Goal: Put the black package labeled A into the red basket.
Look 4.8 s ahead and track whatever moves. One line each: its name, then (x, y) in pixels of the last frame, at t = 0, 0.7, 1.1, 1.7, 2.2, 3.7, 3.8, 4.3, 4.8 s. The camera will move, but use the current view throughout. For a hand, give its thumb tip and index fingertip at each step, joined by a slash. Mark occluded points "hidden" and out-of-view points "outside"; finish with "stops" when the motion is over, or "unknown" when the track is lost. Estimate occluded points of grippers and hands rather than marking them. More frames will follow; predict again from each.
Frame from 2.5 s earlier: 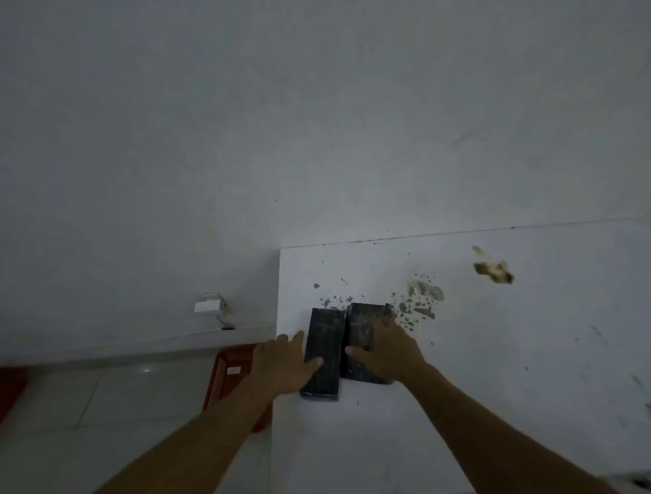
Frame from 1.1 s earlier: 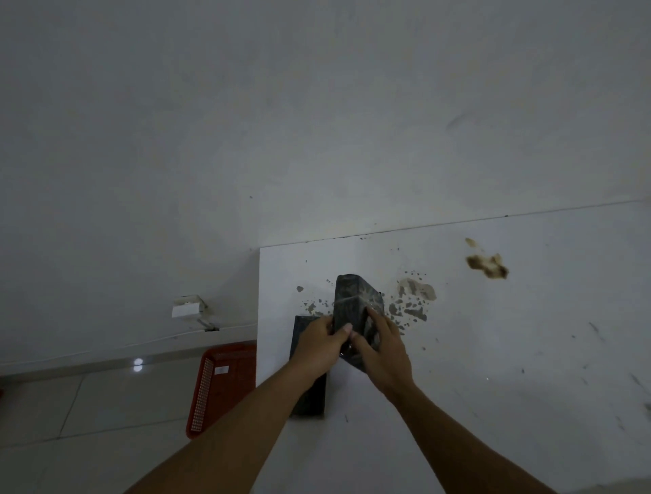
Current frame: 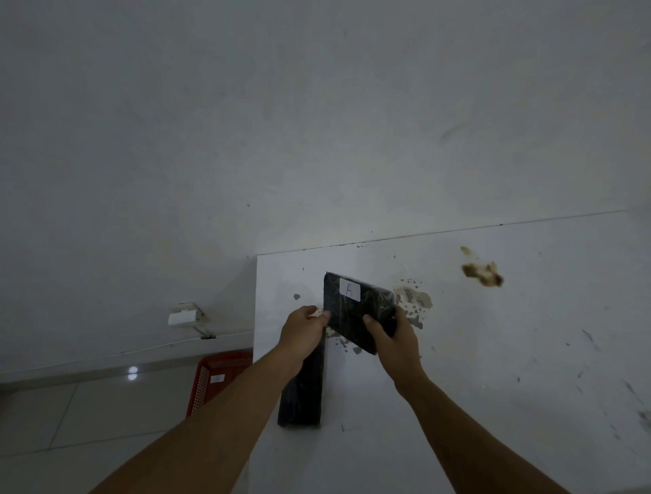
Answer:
wide black package labeled A: (358, 311) (330, 300) (314, 291) (267, 312) (22, 456) outside outside outside outside
left hand: (330, 309)/(315, 304) (302, 311)/(302, 302) (283, 304)/(282, 290) (233, 333)/(233, 316) outside outside outside outside outside
right hand: (368, 315)/(376, 306) (367, 303)/(363, 303) (352, 294)/(345, 293) (309, 311)/(301, 309) (89, 432)/(93, 424) outside outside outside outside

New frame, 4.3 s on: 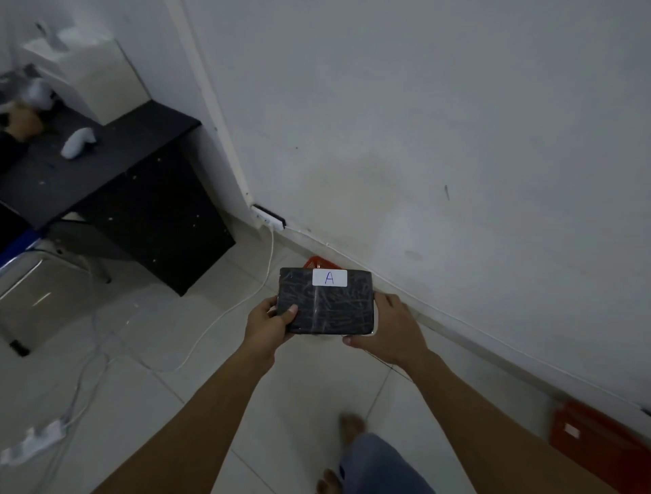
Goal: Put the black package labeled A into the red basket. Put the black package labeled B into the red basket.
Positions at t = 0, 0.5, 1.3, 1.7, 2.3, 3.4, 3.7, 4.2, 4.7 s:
wide black package labeled A: (325, 301) (287, 229) (276, 256) (294, 276) (305, 288) (301, 291) (301, 290) (295, 279) (295, 279)
left hand: (294, 309)/(287, 299) (271, 246)/(269, 240) (273, 264)/(274, 260) (296, 281)/(296, 277) (305, 289)/(306, 286) (301, 296)/(301, 294) (301, 295)/(301, 294) (297, 285)/(301, 276) (297, 229)/(309, 209)
right hand: (342, 341)/(363, 298) (306, 280)/(342, 250) (277, 280)/(311, 274) (300, 293)/(324, 289) (310, 300)/(325, 296) (303, 306)/(319, 300) (303, 306)/(319, 299) (303, 300)/(319, 298) (305, 257)/(336, 255)

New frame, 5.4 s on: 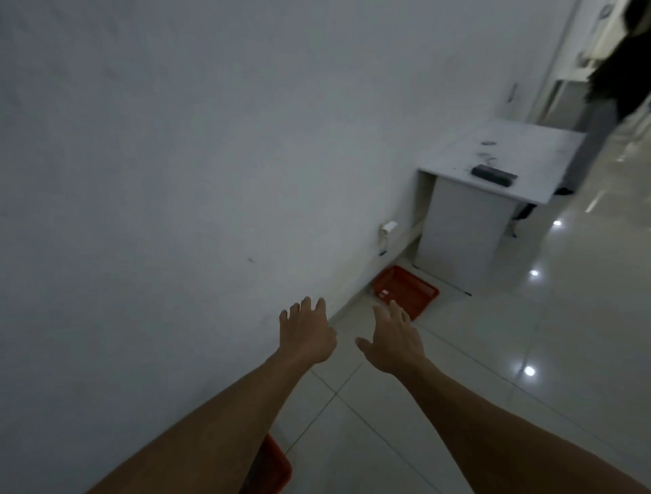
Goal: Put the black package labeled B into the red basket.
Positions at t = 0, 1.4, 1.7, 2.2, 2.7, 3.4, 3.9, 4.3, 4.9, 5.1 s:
narrow black package labeled B: (493, 175) (493, 175) (493, 175) (493, 175) (493, 175) (493, 175) (493, 173) (493, 167) (489, 156) (491, 156)
left hand: (335, 326)/(319, 296) (577, 217)/(563, 206) (575, 198)/(562, 189) (557, 176)/(539, 169) (515, 168)/(498, 164) (498, 171)/(501, 174) (496, 165)/(492, 170) (495, 157)/(488, 164) (492, 149)/(483, 160) (492, 152)/(483, 162)
right hand: (355, 337)/(377, 306) (587, 223)/(609, 219) (583, 202)/(599, 199) (566, 176)/(572, 172) (520, 167)/(521, 162) (500, 174)/(488, 167) (500, 172)/(486, 165) (499, 162)/(488, 163) (506, 155)/(495, 150) (500, 150)/(491, 153)

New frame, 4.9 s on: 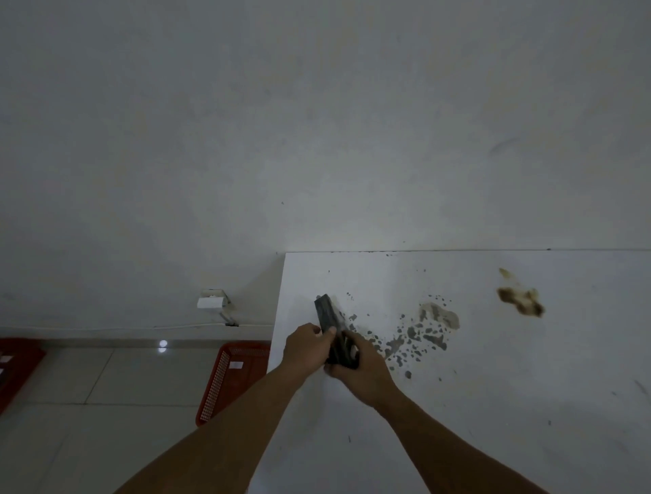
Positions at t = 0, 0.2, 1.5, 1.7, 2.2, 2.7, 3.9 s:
narrow black package labeled B: (337, 332) (349, 335) (351, 314) (353, 312) (354, 310) (314, 324) (64, 485)
left hand: (334, 325)/(319, 328) (331, 332)/(320, 332) (312, 330)/(311, 319) (315, 326)/(307, 306) (317, 324)/(309, 306) (276, 344)/(267, 322) outside
right hand: (324, 365)/(334, 333) (350, 341)/(349, 330) (382, 319)/(382, 318) (385, 318)/(384, 316) (386, 314)/(387, 311) (344, 330)/(347, 328) outside/(107, 485)

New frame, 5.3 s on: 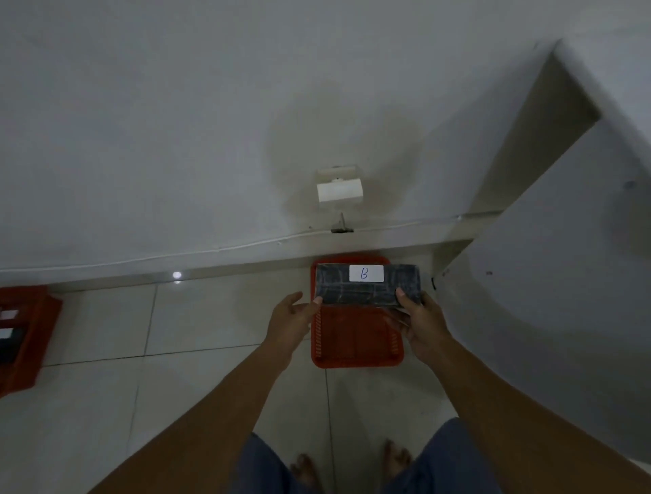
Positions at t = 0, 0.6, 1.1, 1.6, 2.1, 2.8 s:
narrow black package labeled B: (367, 285) (354, 301) (353, 310) stops
left hand: (322, 298)/(301, 293) (331, 317)/(321, 310) (343, 327)/(338, 310) (353, 340)/(344, 315) stops
right hand: (396, 292)/(397, 289) (369, 302)/(373, 300) (368, 309)/(374, 308) (362, 315)/(376, 310) (356, 326)/(365, 309) (357, 328)/(367, 308)

